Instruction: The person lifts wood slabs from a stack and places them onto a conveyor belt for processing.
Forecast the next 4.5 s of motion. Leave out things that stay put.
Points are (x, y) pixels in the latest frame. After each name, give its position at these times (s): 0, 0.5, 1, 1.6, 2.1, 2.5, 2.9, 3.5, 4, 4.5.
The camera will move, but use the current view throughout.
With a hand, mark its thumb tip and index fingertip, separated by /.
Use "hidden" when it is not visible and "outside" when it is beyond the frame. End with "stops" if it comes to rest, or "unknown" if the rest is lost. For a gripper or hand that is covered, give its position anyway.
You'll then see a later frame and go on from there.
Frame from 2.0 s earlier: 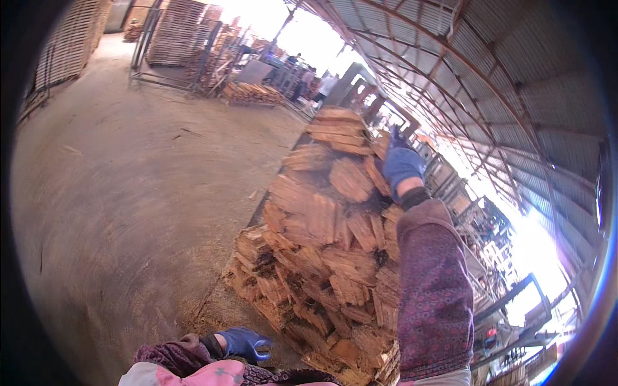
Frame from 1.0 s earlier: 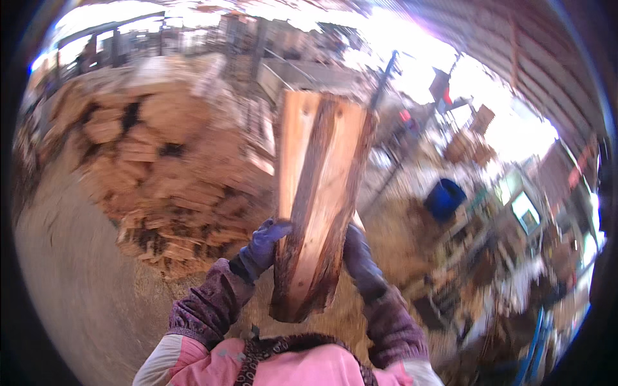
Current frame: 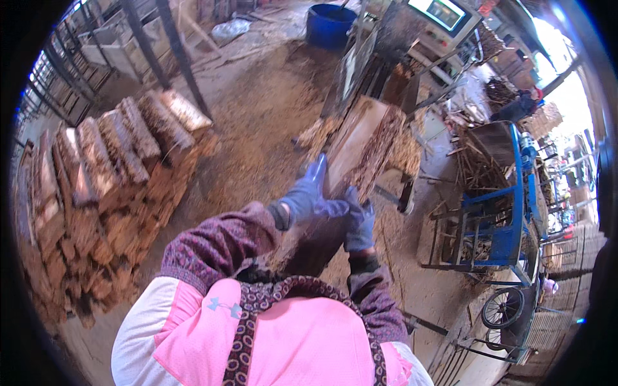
bark-edged wood slab: (362, 174) (381, 131) (371, 93) stops
thin pale wood slab: (343, 169) (302, 84) (339, 122) (453, 133) hidden hidden hidden hidden (431, 131) (431, 131)
thin brown wood slab: hidden hidden hidden hidden (67, 163) (67, 163) (57, 162) (100, 130) (431, 199) (415, 124)
left hand: (346, 206)/(320, 155) (274, 137)/(280, 125) (293, 144)/(292, 135) (357, 187)/(366, 165) (259, 209)/(252, 195) (182, 234)/(180, 219) (137, 282)/(135, 272) (138, 267)/(135, 255) (233, 231)/(236, 215) (264, 236)/(259, 221)
right hand: (354, 192)/(350, 185) (403, 134)/(391, 132) (381, 134)/(396, 110) (445, 165)/(446, 161) (347, 167)/(349, 153) (149, 185)/(142, 172) (54, 187)/(57, 162) (92, 139)/(92, 132) (409, 213)/(423, 207) (420, 146)/(423, 147)

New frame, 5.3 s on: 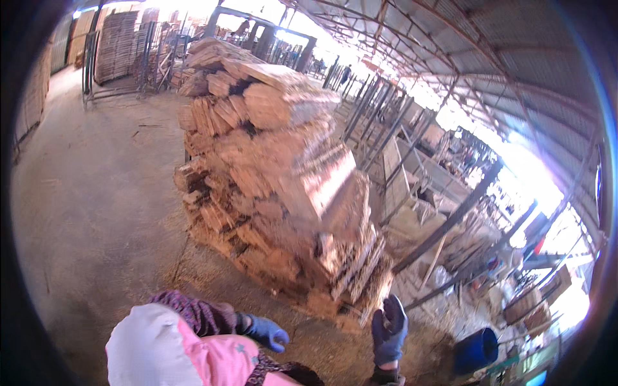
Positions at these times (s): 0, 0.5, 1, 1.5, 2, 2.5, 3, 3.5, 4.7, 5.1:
orange slab bundle with dark bark: (266, 89) (240, 71) (283, 69) (316, 127) outside outside outside stops
thick tan slab bundle: (288, 106) (288, 106) (288, 106) (288, 106) (288, 106) (288, 106) (288, 106) (288, 106) (338, 173) (357, 352)
left hand: (283, 351)/(286, 343) (232, 272)/(239, 266) (231, 250)/(244, 241) (285, 143)/(312, 139) (357, 380)/(375, 369) outside (296, 346)/(298, 335) (258, 141)/(257, 110) (292, 134)/(317, 148) (348, 342)/(353, 344)
right hand: (377, 314)/(391, 300) (230, 93)/(252, 58) (282, 80)/(292, 52) (342, 260)/(386, 237) outside outside (358, 374)/(372, 370) (290, 126)/(320, 114) (370, 244)/(371, 227) (331, 379)/(338, 376)

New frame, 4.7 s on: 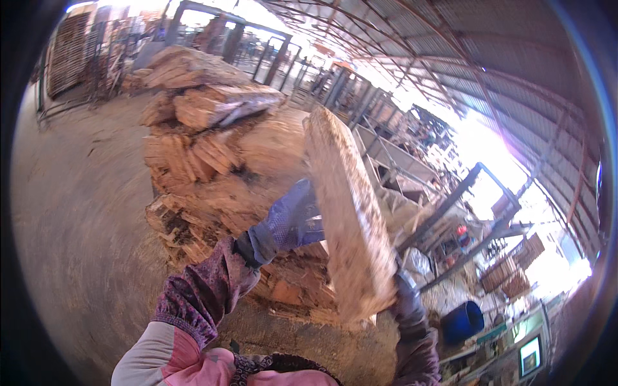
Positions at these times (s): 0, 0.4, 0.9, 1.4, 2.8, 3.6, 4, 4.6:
thick tan slab bundle: (348, 212) (375, 358) outside outside outside hidden hidden hidden
long orange slab bundle: (275, 145) hidden hidden hidden (359, 233) outside outside hidden
left hand: (304, 184)/(331, 195) (372, 354)/(373, 353) outside (325, 378)/(318, 369) (331, 236)/(358, 230) outside outside/(354, 376) (303, 253)/(295, 221)
right hand: (391, 282)/(387, 264) (362, 385)/(364, 380) outside outside (372, 348)/(402, 323) outside outside (333, 263)/(344, 241)

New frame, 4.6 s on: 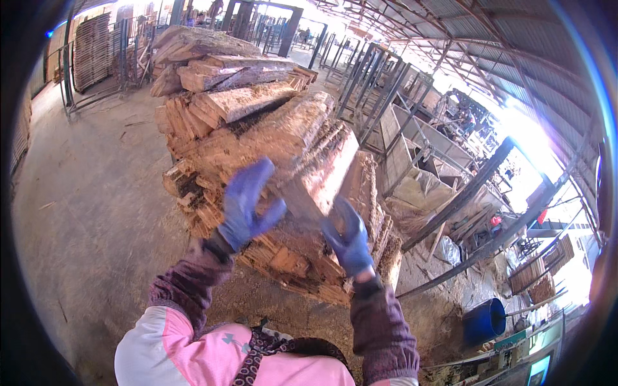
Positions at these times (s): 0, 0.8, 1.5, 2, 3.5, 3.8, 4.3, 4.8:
bark-striped slab bundle: (290, 130) (309, 125) (421, 371) outside hidden outside outside hidden
bark-striped slab bundle: hidden hidden hidden hidden (278, 128) (339, 201) outside outside
left hand: (284, 206)/(274, 168) (306, 184)/(308, 150) (400, 365)/(404, 358) outside (289, 176)/(325, 190) (328, 193)/(362, 195) outside/(416, 362) outside
right hand: (323, 223)/(341, 201) (363, 150)/(341, 154) outside outside (336, 203)/(341, 152) (345, 325)/(392, 294) outside outside

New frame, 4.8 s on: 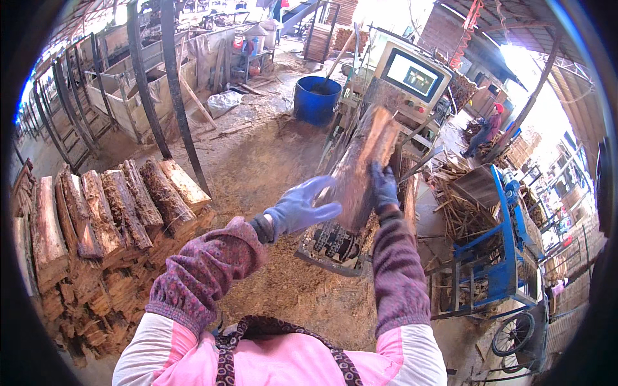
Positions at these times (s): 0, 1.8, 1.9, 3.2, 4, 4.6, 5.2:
bark-striped slab bundle: (365, 166) (417, 129) (417, 129) hidden hidden hidden hidden
pale slab with rough bark: hidden hidden hidden (38, 234) (57, 218) (123, 226) (362, 155)
left hand: (330, 210)/(324, 180) (396, 229)/(398, 213) (376, 241)/(378, 228) (45, 269)/(34, 266) (52, 257)/(51, 249) (110, 220)/(121, 212) (296, 195)/(307, 185)
right hand: (362, 168)/(361, 165) (400, 220)/(402, 219) (393, 219)/(400, 216) (51, 257)/(50, 243) (60, 211)/(62, 216) (177, 270)/(171, 251) (389, 182)/(375, 180)

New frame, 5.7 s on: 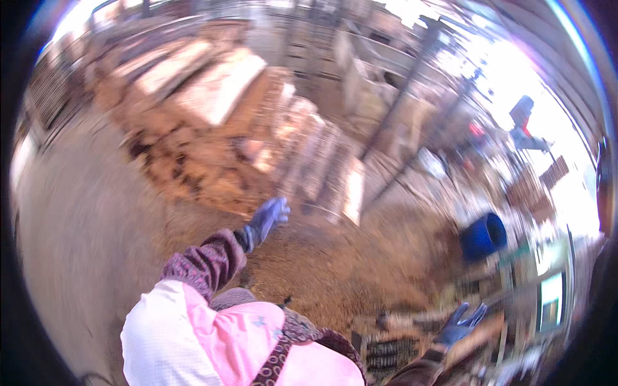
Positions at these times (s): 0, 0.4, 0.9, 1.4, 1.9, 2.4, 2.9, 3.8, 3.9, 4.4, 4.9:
wide orange slab bundle: (217, 87) (217, 87) (242, 88) (254, 124) (349, 216) (487, 332) (481, 331) (481, 331) (481, 331) (481, 331) hidden
reddish bark-edged slab bundle: (263, 104) (263, 104) (263, 104) (263, 104) (263, 104) (263, 104) (263, 104) (260, 101) (270, 103) (327, 156) (459, 336)
left hand: (283, 200)/(287, 200) (170, 119)/(174, 119) (215, 101)/(215, 82) (223, 152)/(225, 134) (331, 201)/(337, 183) (453, 333)/(472, 314) (276, 194)/(263, 176) (255, 97)/(253, 110) (253, 101)/(256, 110) (334, 164)/(344, 167) (444, 331)/(450, 333)
right hand: (473, 303)/(484, 301) (243, 162)/(249, 140) (254, 87)/(238, 97) (283, 154)/(277, 153) (341, 263)/(362, 244) (496, 352)/(491, 341) (465, 273)/(479, 265) (279, 134)/(279, 123) (296, 144)/(294, 137) (315, 225)/(317, 223) (381, 357)/(404, 357)

